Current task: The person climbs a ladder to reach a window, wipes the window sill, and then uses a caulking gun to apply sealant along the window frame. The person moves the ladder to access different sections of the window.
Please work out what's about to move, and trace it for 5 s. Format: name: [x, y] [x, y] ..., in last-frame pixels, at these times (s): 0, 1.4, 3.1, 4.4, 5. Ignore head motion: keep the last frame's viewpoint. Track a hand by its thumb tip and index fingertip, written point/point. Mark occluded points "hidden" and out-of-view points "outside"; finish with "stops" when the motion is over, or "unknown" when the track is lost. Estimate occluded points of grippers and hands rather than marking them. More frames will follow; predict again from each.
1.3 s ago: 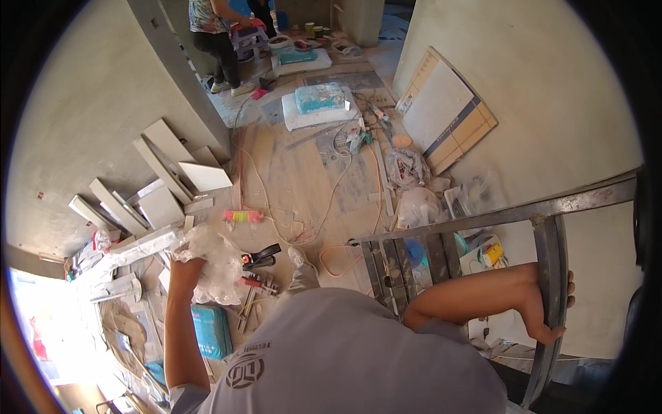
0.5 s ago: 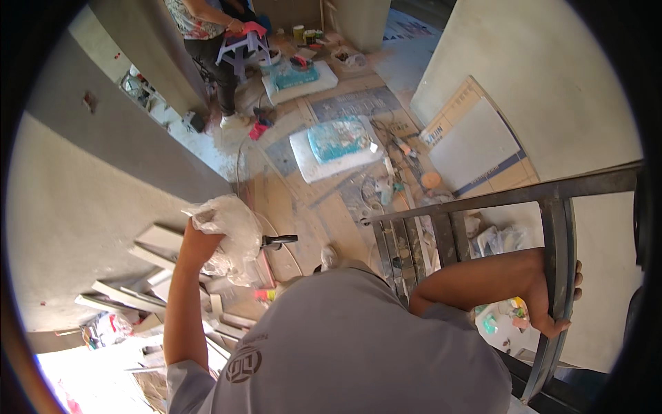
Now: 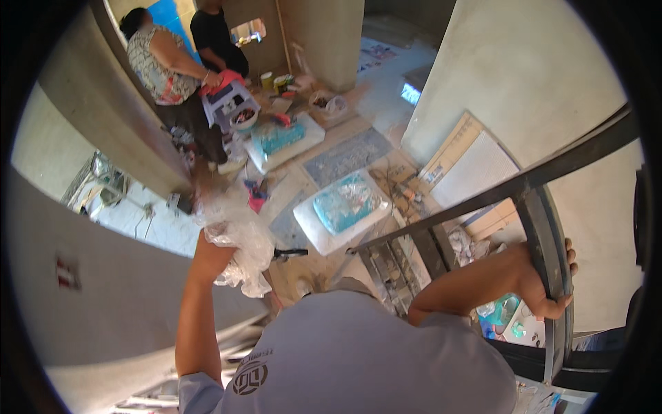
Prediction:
dark metal stepladder: [486, 264] [360, 65] [426, 22] [445, 12] [449, 8]
crumpled clear plastic bag: [240, 243] [320, 45] [406, 20] [388, 18] [387, 16]
black caulking gun with red hook: [287, 254] [327, 57] [399, 25] [393, 23] [393, 21]
left hand: [241, 241]/[241, 224] [325, 38]/[330, 38] [406, 15]/[405, 18] [387, 14]/[384, 15] [387, 13]/[385, 13]
right hand: [566, 299]/[573, 278] outside [429, 1]/[435, 2] [444, 6]/[452, 8] [448, 5]/[453, 6]

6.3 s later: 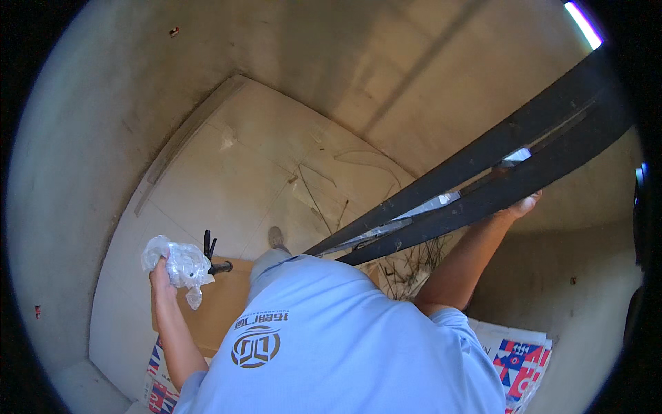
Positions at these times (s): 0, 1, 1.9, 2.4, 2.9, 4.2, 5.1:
dark metal stepladder: [476, 186] [336, 105] [296, 109] [290, 104] [259, 160] stops
crumpled clear plastic bag: [180, 266] [203, 287] [154, 230] [136, 204] [150, 196] [143, 181] hidden
black caulking gun with red hook: [212, 262] [231, 263] [179, 223] [158, 204] [173, 195] [166, 190] hidden
left hand: [165, 251]/[166, 250] [186, 281]/[185, 280] [147, 199]/[149, 203] [129, 190]/[131, 193] [147, 185]/[150, 188] [147, 169]/[151, 175] [205, 111]/[204, 118]
right hand: [535, 186]/[527, 160] [374, 86]/[372, 95] [346, 135]/[333, 135] [365, 116]/[357, 121] [306, 26]/[355, 21] [274, 61]/[315, 87] [244, 94]/[267, 121]

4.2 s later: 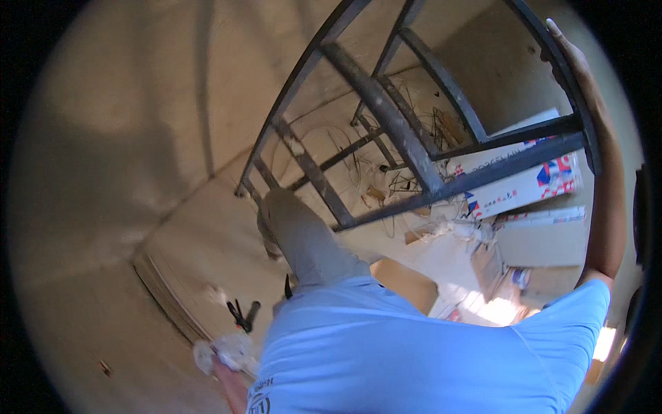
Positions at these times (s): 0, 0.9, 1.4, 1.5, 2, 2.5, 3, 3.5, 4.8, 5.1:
crumpled clear plastic bag: [228, 355] hidden hidden hidden hidden [135, 174] [101, 184] [120, 233] hidden [153, 24]
black caulking gun with red hook: [244, 318] hidden hidden hidden [219, 145] [194, 128] [175, 128] [170, 193] outside [201, 6]
left hand: [211, 346]/[216, 340] [178, 201]/[179, 214] [213, 177]/[206, 193] [229, 173]/[219, 190] [262, 155]/[231, 164] [140, 172]/[115, 180] [102, 164]/[93, 172] [118, 202]/[101, 234] unknown
right hand: [549, 27]/[535, 31] [524, 54]/[528, 69] [529, 61]/[535, 71] [533, 60]/[536, 73] [524, 90]/[527, 92] [517, 88]/[521, 86] [507, 87]/[513, 87] [512, 62]/[511, 83] outside unknown

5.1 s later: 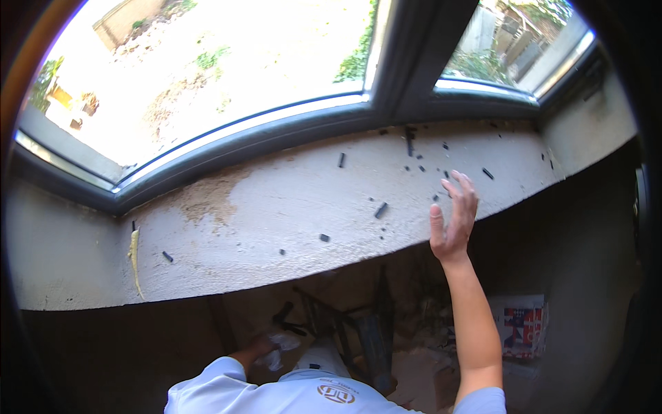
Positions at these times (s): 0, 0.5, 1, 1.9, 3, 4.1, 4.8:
crumpled clear plastic bag: [279, 348] [287, 349] [285, 347] [268, 374] [128, 258] [152, 285] [147, 263]
black caulking gun with red hook: [287, 321] hidden hidden hidden [439, 276] hidden [490, 358]
left hand: [280, 350]/[277, 339] [287, 349]/[281, 340] [284, 349]/[277, 337] [260, 387]/[250, 365] [127, 253]/[113, 247] [90, 275]/[108, 250] [174, 184]/[158, 168]
right hand: [439, 211]/[451, 191] [428, 203]/[441, 176] [431, 192]/[440, 167] [310, 334]/[292, 314] [443, 290]/[453, 290] [482, 351]/[487, 358] [477, 361]/[481, 370]

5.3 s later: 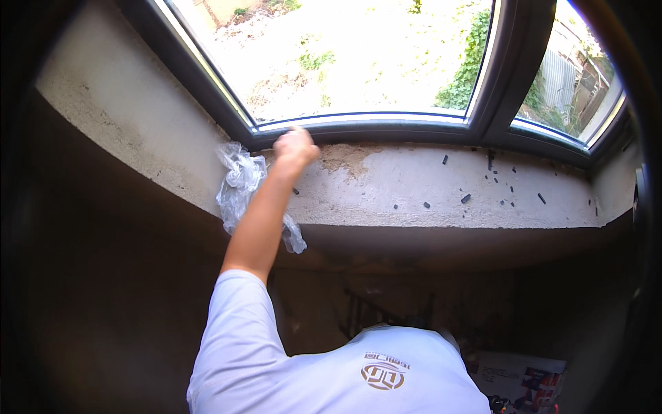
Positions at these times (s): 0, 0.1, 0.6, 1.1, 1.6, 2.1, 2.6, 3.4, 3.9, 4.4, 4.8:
black caulking gun with red hook: [499, 405] [497, 404] [492, 390] [481, 390] [474, 390] [475, 390] [483, 393] [498, 373] [501, 365] [485, 375] [479, 377]
left hand: [312, 149]/[292, 128] [341, 149]/[329, 128] [402, 151]/[381, 121] [446, 162]/[431, 131] [459, 154]/[447, 124] [438, 145]/[435, 121] [453, 149]/[450, 141] [545, 163]/[533, 130] [571, 177]/[568, 147] [573, 170]/[562, 138] [579, 172]/[575, 140]
right hand: [492, 404]/outside [491, 404]/outside [500, 397]/[500, 406] [492, 399]/[490, 409] [481, 403]/[481, 411] [481, 404]/[480, 413] [488, 408]/outside [501, 381]/[500, 389] [501, 373]/[501, 380] [485, 383]/[484, 390] [479, 386]/[480, 391]

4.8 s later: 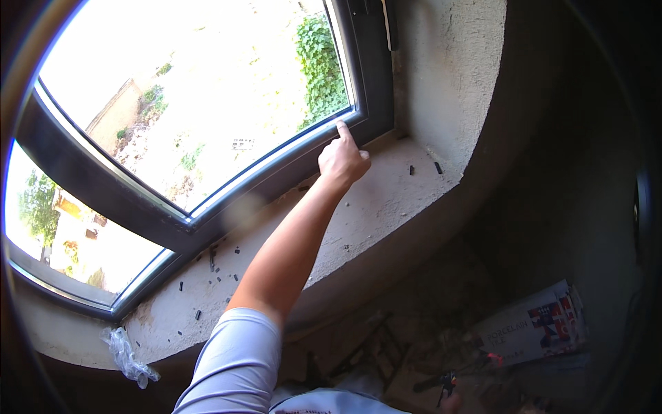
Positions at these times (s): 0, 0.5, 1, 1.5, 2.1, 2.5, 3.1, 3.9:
black caulking gun with red hook: [440, 382] [441, 373] [436, 370] [430, 351] [392, 347] [359, 365] [324, 389] [252, 389]
left hand: [362, 154]/[333, 121] [343, 154]/[325, 128] [257, 204]/[245, 181] [256, 326]/[254, 320] [300, 378]/[301, 369] [300, 375]/[300, 378] [254, 376]/[270, 374] [179, 408]/[185, 394]
right hand: [442, 391]/[450, 392] [443, 383]/[448, 388] [437, 379]/[443, 384] [433, 363]/[441, 365] [404, 363]/[417, 361] [379, 383]/[391, 375] [368, 409]/[379, 395] [362, 399]/[356, 383]

